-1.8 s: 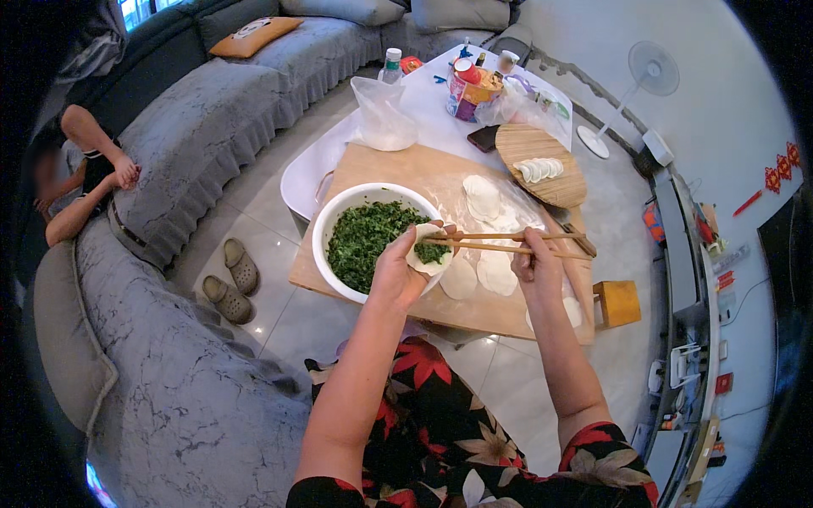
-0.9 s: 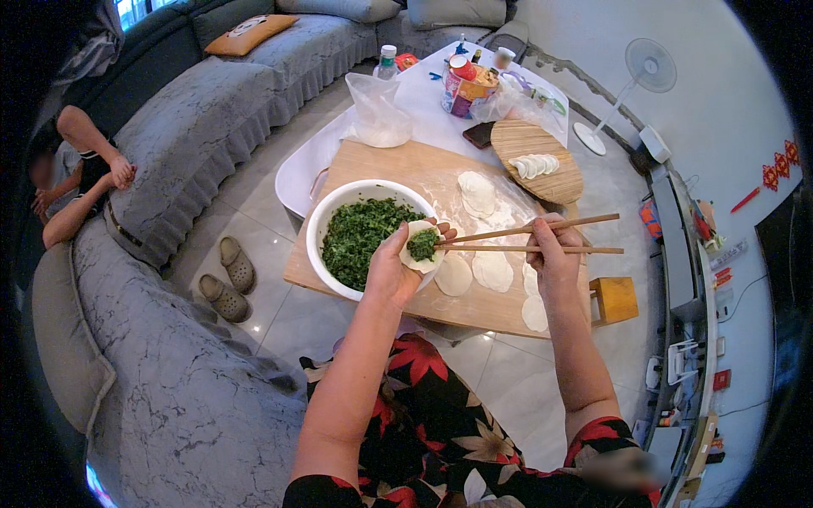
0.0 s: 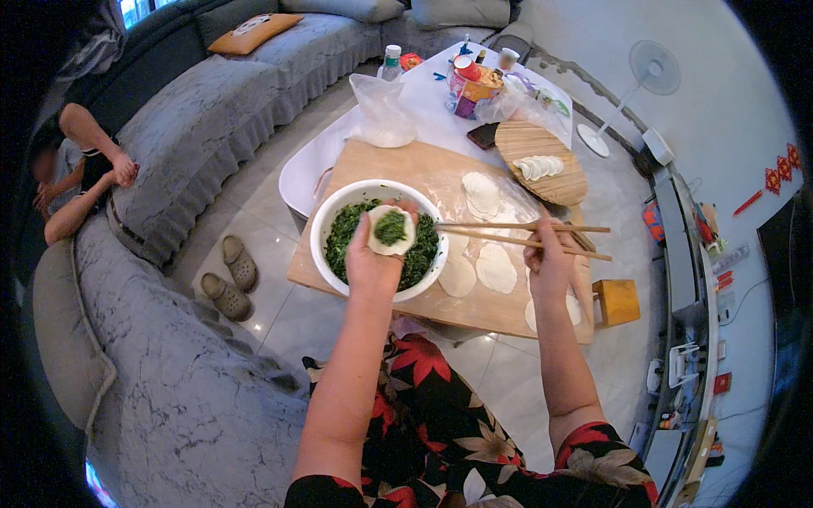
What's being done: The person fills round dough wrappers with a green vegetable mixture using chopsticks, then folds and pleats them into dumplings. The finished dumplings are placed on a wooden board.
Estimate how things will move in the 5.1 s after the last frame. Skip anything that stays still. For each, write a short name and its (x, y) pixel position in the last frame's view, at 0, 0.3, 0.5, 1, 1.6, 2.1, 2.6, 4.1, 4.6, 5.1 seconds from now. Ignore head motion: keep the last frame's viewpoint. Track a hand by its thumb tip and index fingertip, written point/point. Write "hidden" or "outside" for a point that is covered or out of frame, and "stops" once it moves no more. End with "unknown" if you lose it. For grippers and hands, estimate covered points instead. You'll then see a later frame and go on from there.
pair of wooden chopsticks: (521, 235) (492, 230) stops
round dough dumpling wrapper: (390, 230) (387, 227) (420, 236) (477, 277) (494, 279) (499, 273) (507, 267) (498, 267) stops
left hand: (362, 212)/(390, 203) (356, 209)/(384, 198) (392, 213)/(429, 207) (463, 251)/(492, 256) (481, 251)/(501, 257) (507, 277)/(508, 262) (509, 276)/(511, 254) (500, 265)/(504, 256) stops
right hand: (544, 221)/(540, 227) (486, 216)/(483, 226) (479, 218)/(478, 230) (493, 306)/(496, 300) (508, 295)/(511, 291) (519, 274)/(527, 267) (519, 273)/(519, 266) stops

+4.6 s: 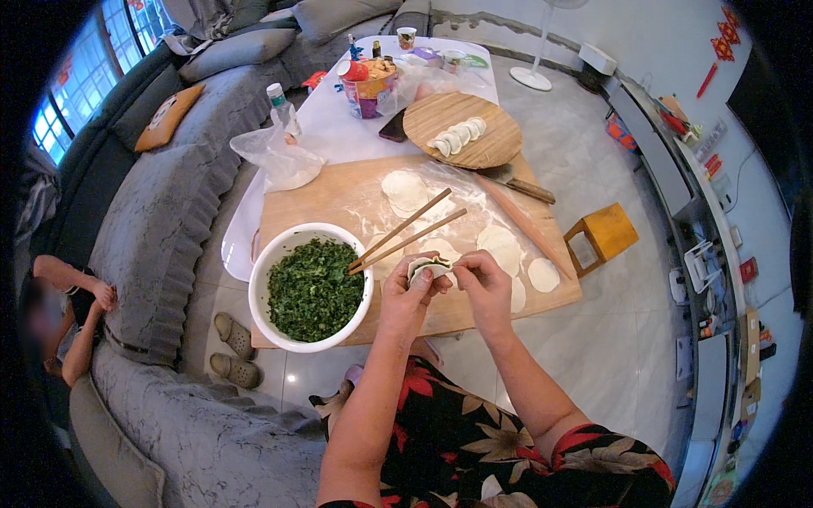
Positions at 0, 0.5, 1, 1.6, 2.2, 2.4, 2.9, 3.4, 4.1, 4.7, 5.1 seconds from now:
left hand: (429, 270)/(434, 255) (433, 270)/(438, 256) (435, 272)/(440, 257) (435, 271)/(440, 257) (435, 269)/(435, 258) (437, 271)/(437, 259) (436, 270)/(436, 258) (442, 274)/(441, 261) stops

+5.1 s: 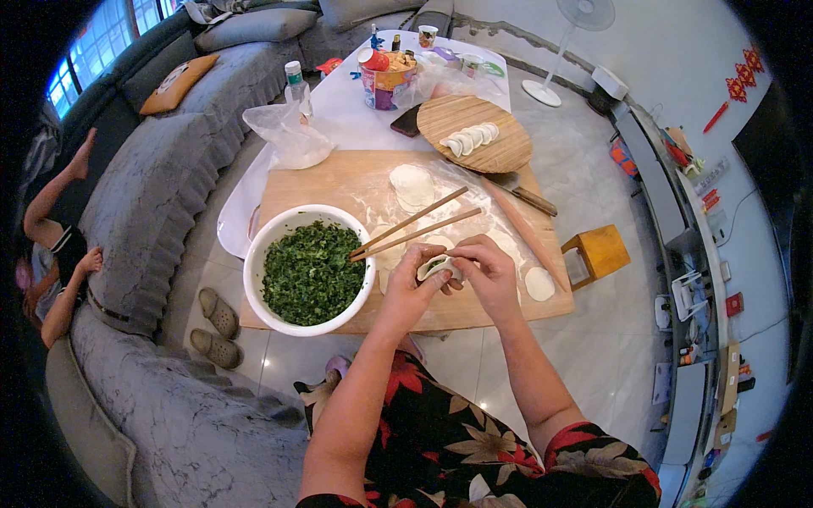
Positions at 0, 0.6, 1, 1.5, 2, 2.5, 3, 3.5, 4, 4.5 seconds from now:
round dough dumpling wrapper: (437, 267) (434, 266) (438, 268) (437, 266) (437, 263) (435, 261) (431, 258) (450, 268) (456, 273) (457, 272)
left hand: (449, 272)/(446, 255) (447, 273)/(444, 255) (449, 275)/(446, 258) (448, 274)/(444, 253) (446, 275)/(443, 249) (443, 275)/(441, 246) (443, 272)/(439, 245) (437, 260)/(440, 257) (436, 264)/(433, 268) (437, 261)/(433, 267)
right hand: (457, 261)/(455, 255) (453, 261)/(451, 256) (451, 261)/(453, 258) (448, 258)/(450, 256) (445, 262)/(448, 257) (444, 261)/(445, 256) (436, 266)/(435, 256) (455, 273)/(452, 263) (468, 270)/(463, 264) (464, 271)/(457, 263)

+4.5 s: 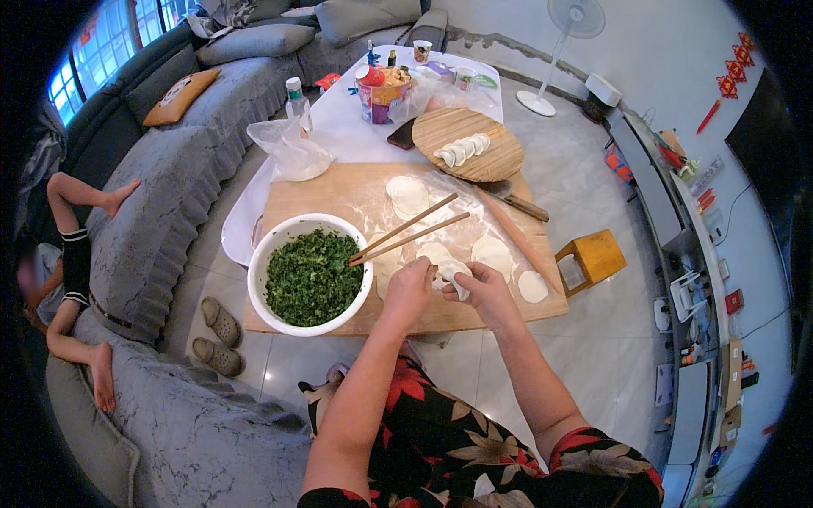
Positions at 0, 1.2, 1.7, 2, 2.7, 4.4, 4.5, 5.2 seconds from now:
round dough dumpling wrapper: (451, 276) (449, 279) (449, 279) (448, 279) (445, 273) (450, 251) (450, 251) (456, 280)
left hand: (432, 266)/(428, 271) (431, 275)/(428, 276) (433, 280)/(430, 279) (436, 276)/(432, 275) (436, 273)/(431, 275) (436, 253)/(446, 255) (438, 253)/(447, 256) (449, 265)/(443, 269)
right hand: (458, 275)/(452, 268) (447, 285)/(445, 272) (443, 288)/(442, 272) (439, 290)/(441, 266) (440, 288)/(441, 266) (454, 252)/(454, 237) (456, 251)/(454, 239) (450, 280)/(445, 279)

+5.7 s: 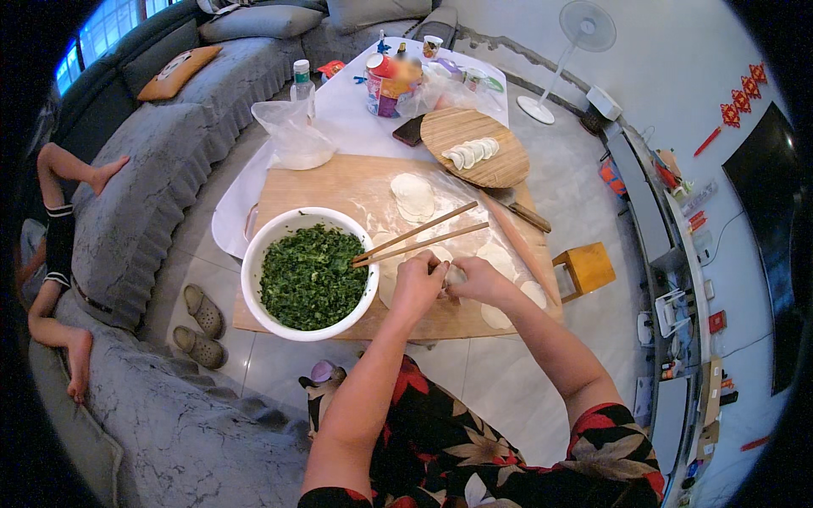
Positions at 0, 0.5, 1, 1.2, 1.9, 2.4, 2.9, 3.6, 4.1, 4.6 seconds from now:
round dough dumpling wrapper: (453, 276) (461, 254) (517, 168) (508, 150) (497, 144) stops
left hand: (446, 264)/(440, 270) (450, 270)/(442, 274) (454, 276)/(447, 277) (451, 278)/(444, 278) (447, 278)/(444, 278) (447, 276)/(443, 276) (444, 279)/(442, 270) (426, 290)/(426, 279) (448, 285)/(442, 276) (421, 259)/(436, 257)
right hand: (453, 286)/(451, 275) (462, 261)/(453, 251) (515, 174)/(511, 164) (511, 157)/(509, 148) (497, 146)/(501, 142) (503, 146)/(506, 139) (509, 250)/(510, 249) (504, 266)/(514, 260) (492, 262)/(494, 249) (450, 268)/(452, 264)

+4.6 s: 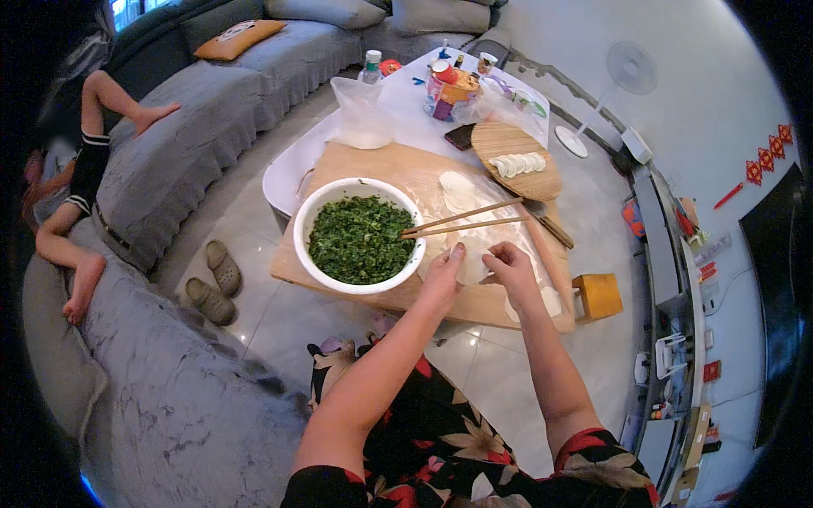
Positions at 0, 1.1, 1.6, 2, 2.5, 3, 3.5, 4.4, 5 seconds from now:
pair of wooden chopsticks: (464, 222) (455, 209) (465, 218) (465, 217) (461, 220) (448, 208) (439, 205) (436, 270) (457, 218)
round dough dumpling wrapper: (471, 260) (314, 206) (302, 204) (314, 203) (323, 205) (315, 204) (306, 205) (380, 214) (371, 211)
left hand: (461, 245)/(473, 247) (304, 201)/(308, 188) (294, 201)/(296, 185) (304, 198)/(306, 182) (314, 199)/(316, 183) (309, 199)/(308, 184) (300, 200)/(300, 186) (336, 199)/(375, 187) (333, 200)/(365, 186)
right hand: (486, 257)/(487, 254) (446, 200)/(451, 210) (458, 206)/(460, 218) (459, 205)/(460, 218) (469, 203)/(468, 217) (453, 192)/(453, 205) (447, 190)/(446, 202) (428, 267)/(433, 264) (480, 206)/(479, 217)

